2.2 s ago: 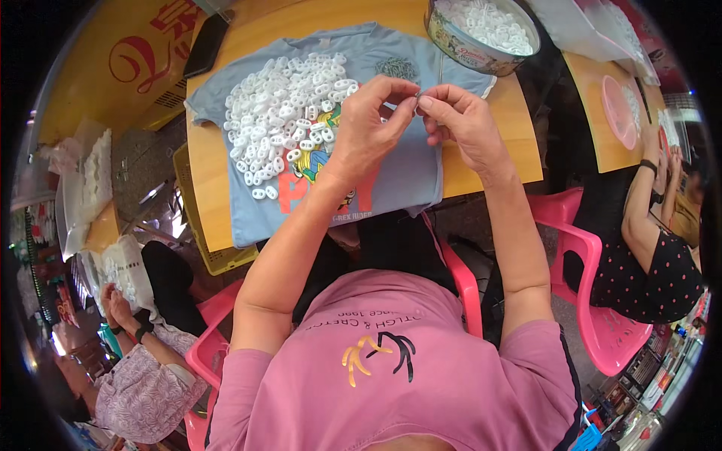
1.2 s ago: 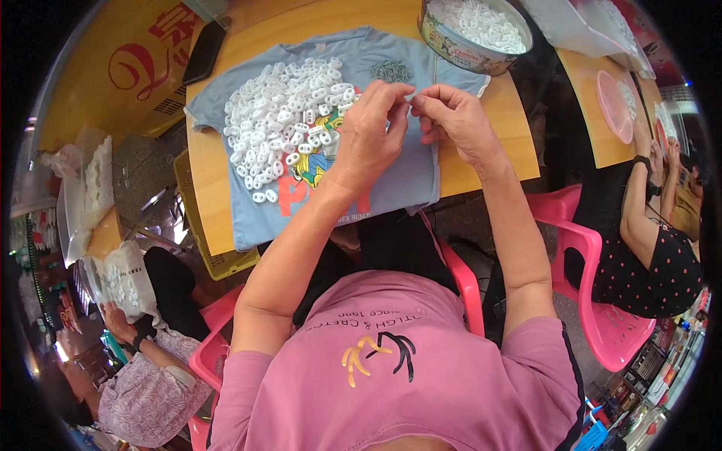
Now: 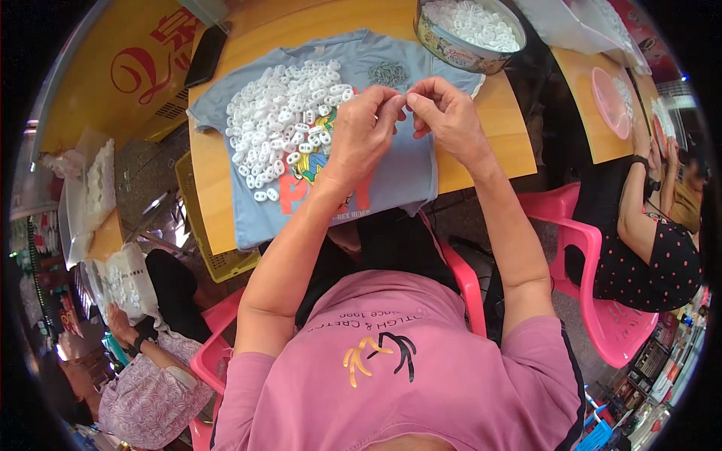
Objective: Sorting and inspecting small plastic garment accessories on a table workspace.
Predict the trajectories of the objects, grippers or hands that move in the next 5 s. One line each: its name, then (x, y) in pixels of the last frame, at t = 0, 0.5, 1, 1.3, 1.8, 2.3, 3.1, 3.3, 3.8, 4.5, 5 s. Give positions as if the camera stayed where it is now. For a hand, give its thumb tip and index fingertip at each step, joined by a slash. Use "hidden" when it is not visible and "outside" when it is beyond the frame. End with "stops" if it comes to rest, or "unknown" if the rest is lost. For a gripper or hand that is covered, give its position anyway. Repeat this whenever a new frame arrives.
small metal spring: (405, 98) (405, 96) (407, 93) (409, 91) (408, 95) (407, 100) (404, 124) hidden hidden hidden hidden
left hand: (399, 101)/(397, 102) (399, 97)/(399, 104) (395, 95)/(392, 107) (400, 100)/(397, 90) (403, 102)/(397, 95) (402, 101)/(401, 103) (396, 130)/(400, 140) (392, 161)/(388, 164) (305, 134)/(303, 128) (354, 107)/(355, 100) (362, 114)/(366, 109)
right hand: (410, 96)/(408, 97) (410, 95)/(410, 98) (411, 98)/(413, 94) (416, 94)/(414, 94) (415, 97)/(411, 99) (414, 104)/(414, 98) (414, 122)/(407, 114) (420, 123)/(415, 119) (410, 129)/(403, 119) (400, 140)/(403, 138) (401, 142)/(403, 141)

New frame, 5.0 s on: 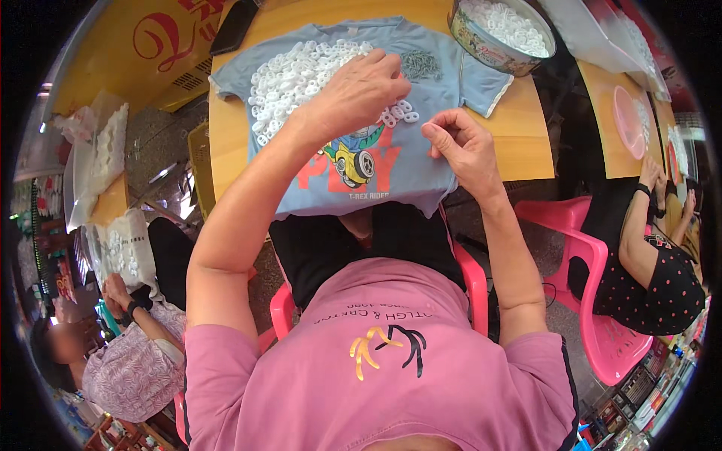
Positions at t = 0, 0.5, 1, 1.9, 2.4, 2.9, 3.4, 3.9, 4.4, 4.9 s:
white plastic cord lock: hidden (392, 105) (391, 115) (377, 116) (376, 120) (377, 123) (375, 122) (374, 118) (377, 157) (360, 156)
left hand: (390, 98)/(395, 93) (385, 100)/(387, 99) (379, 116)/(387, 111) (369, 123)/(373, 113) (364, 127)/(368, 122) (369, 130)/(370, 126) (369, 131)/(370, 126) (367, 124)/(370, 124) (374, 161)/(374, 161) (356, 160)/(357, 161)
right hand: (427, 129)/(429, 128) (419, 121)/(415, 112) (405, 122)/(401, 109) (390, 117)/(389, 112) (398, 114)/(385, 115) (393, 115)/(384, 115) (389, 115)/(384, 115) (384, 118)/(381, 121) (390, 154)/(394, 151) (374, 151)/(377, 155)

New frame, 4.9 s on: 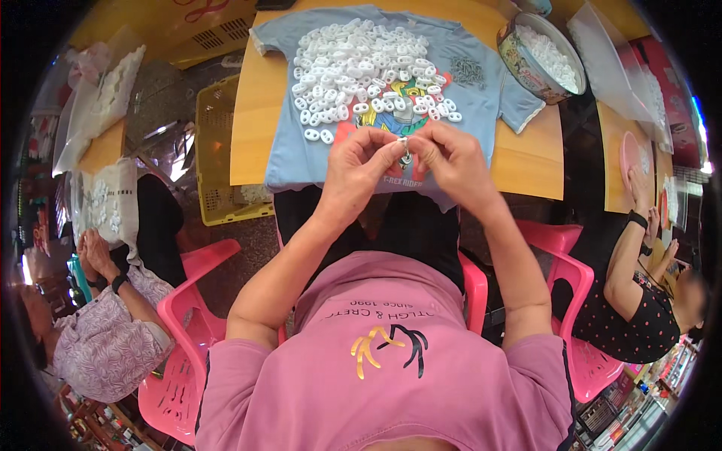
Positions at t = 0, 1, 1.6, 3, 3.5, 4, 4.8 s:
white plastic cord lock: (403, 141) (405, 101) (428, 106) (418, 108) (414, 113) (407, 113) (357, 155)
left hand: (400, 144)/(398, 145) (383, 114)/(385, 107) (402, 122)/(401, 118) (408, 119)/(404, 121) (405, 123)/(405, 126) (398, 124)/(398, 123) (363, 164)/(385, 153)
right hand: (418, 139)/(417, 144) (417, 102)/(406, 90) (445, 110)/(439, 108) (429, 117)/(430, 101) (425, 122)/(425, 107) (417, 122)/(416, 109) (378, 161)/(385, 110)

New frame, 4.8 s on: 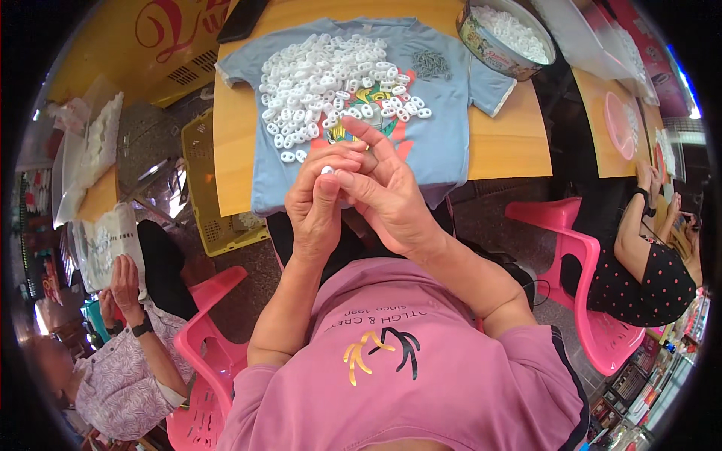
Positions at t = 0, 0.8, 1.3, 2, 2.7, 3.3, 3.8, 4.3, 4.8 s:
white plastic cord lock: hidden hidden hidden hidden hidden (386, 85) (400, 101) (405, 104) (405, 109)
left hand: (332, 180)/(354, 164) (210, 225)/(194, 219) (256, 179)/(249, 162) (367, 93)/(369, 88) (386, 87)/(381, 85) (384, 84)/(385, 81) (395, 104)/(402, 98) (403, 110)/(401, 108) (401, 119)/(399, 115)
right hand: (346, 175)/(349, 123) (443, 96)/(446, 92) (453, 86)/(452, 78) (443, 99)/(441, 91) (442, 100)/(440, 93) (445, 98)/(444, 91) (415, 106)/(417, 95) (427, 104)/(414, 97) (430, 108)/(416, 102)

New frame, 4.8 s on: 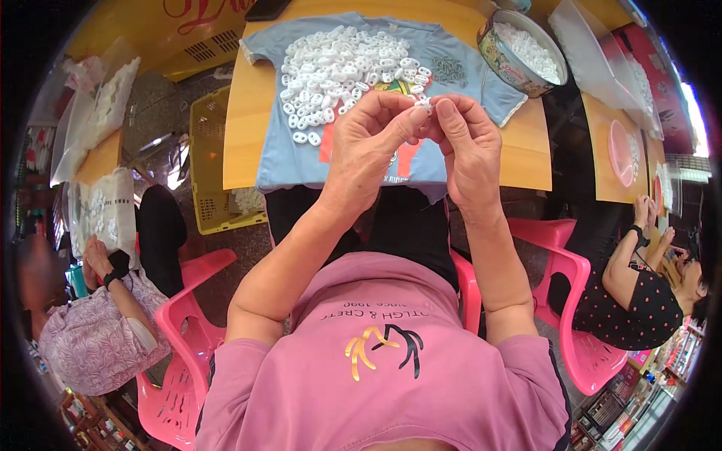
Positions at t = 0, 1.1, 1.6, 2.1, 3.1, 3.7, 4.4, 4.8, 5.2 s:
white plastic cord lock: (424, 104) (421, 115) (412, 117) (405, 151) (389, 91) (394, 98) (384, 104) (384, 112) (376, 119)
left hand: (420, 111)/(417, 109) (415, 118)/(412, 116) (414, 124)/(412, 125) (406, 156)/(403, 156) (359, 125)/(361, 124) (378, 111)/(377, 112) (381, 116)/(380, 121) (381, 129)/(373, 122) (384, 143)/(368, 95)
right hand: (447, 106)/(434, 99) (433, 113)/(438, 108) (421, 120)/(427, 119) (410, 147)/(415, 146) (395, 95)/(391, 89) (408, 101)/(403, 93) (398, 111)/(399, 103) (398, 114)/(395, 107) (392, 123)/(385, 109)

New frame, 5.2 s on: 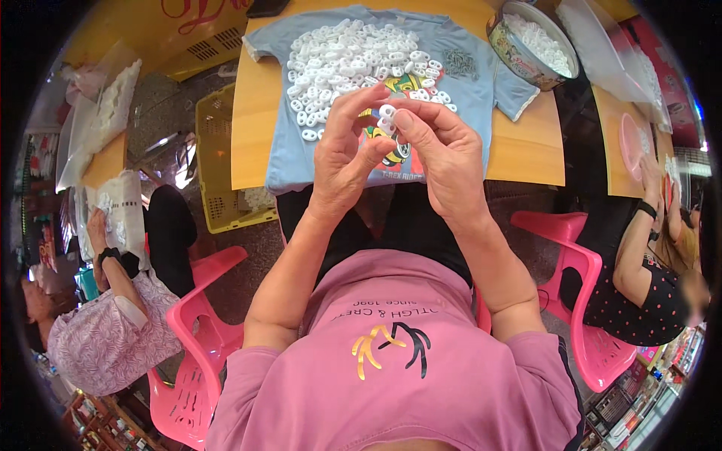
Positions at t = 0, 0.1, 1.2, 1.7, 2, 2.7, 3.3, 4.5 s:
white plastic cord lock: (387, 114) (385, 113) (383, 118) (342, 156) (325, 163) (347, 146) (403, 102) (385, 121)
left hand: (396, 139)/(378, 89) (386, 135)/(371, 103) (353, 124)/(368, 124) (338, 170)/(364, 145) (326, 175)/(344, 151) (344, 153)/(331, 145) (374, 149)/(369, 154) (374, 138)/(372, 144)
right hand: (405, 118)/(396, 104) (402, 120)/(396, 105) (395, 118)/(392, 110) (359, 157)/(364, 108) (338, 166)/(343, 116) (358, 149)/(352, 136) (406, 102)/(394, 99) (396, 116)/(385, 105)

